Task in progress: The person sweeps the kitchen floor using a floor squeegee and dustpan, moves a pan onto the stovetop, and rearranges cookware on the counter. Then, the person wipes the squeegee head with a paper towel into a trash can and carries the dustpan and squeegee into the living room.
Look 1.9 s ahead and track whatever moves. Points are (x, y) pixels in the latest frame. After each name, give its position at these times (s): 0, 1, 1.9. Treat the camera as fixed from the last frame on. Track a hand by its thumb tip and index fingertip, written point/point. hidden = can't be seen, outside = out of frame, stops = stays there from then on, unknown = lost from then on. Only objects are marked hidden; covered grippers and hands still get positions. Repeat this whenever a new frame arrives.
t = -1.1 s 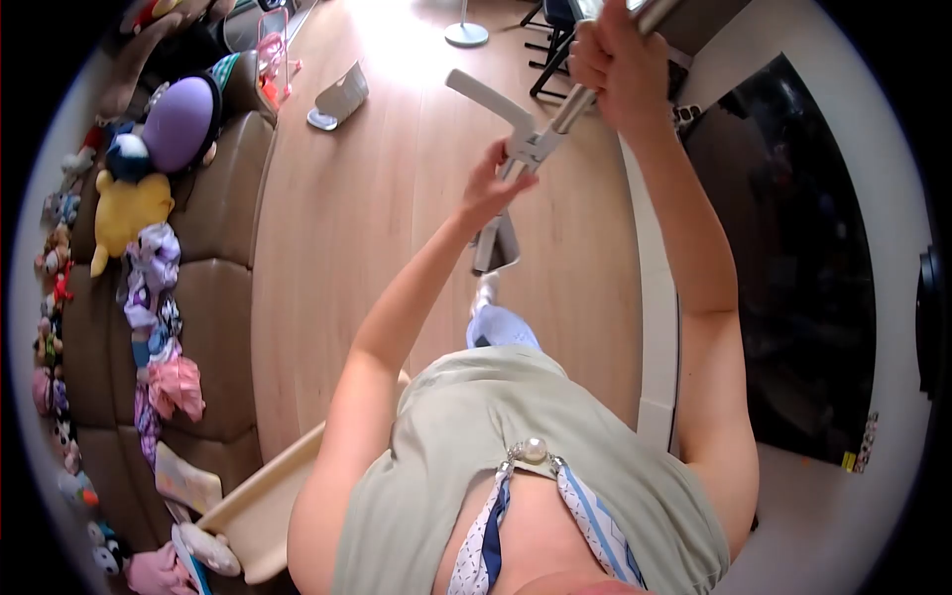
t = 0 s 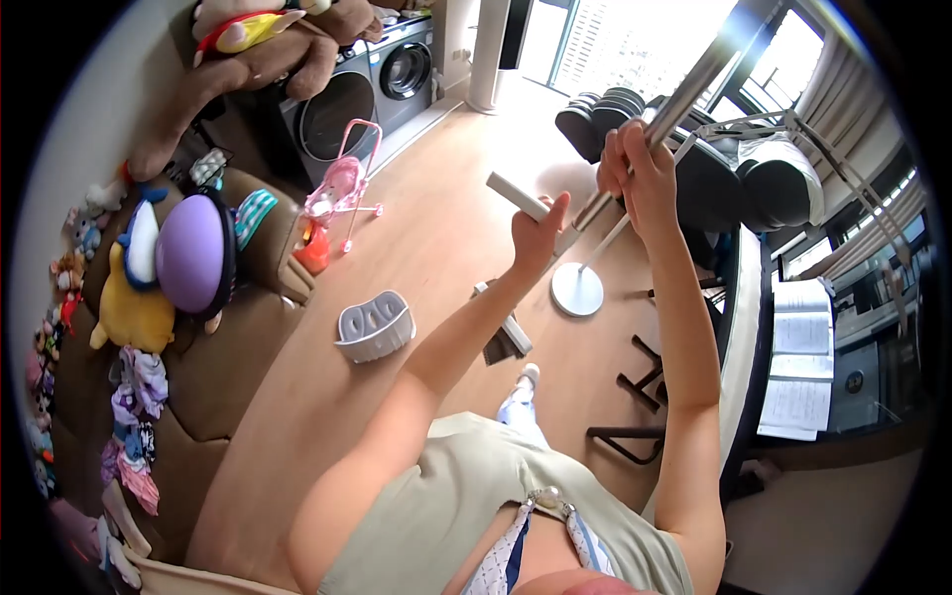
long-handled floor squeegee: (573, 234) (521, 17) (468, 9)
left hand: (563, 198)/(554, 229) (524, 27)/(515, 25) (448, 88)/(439, 96)
right hand: (633, 125)/(624, 156) outside outside

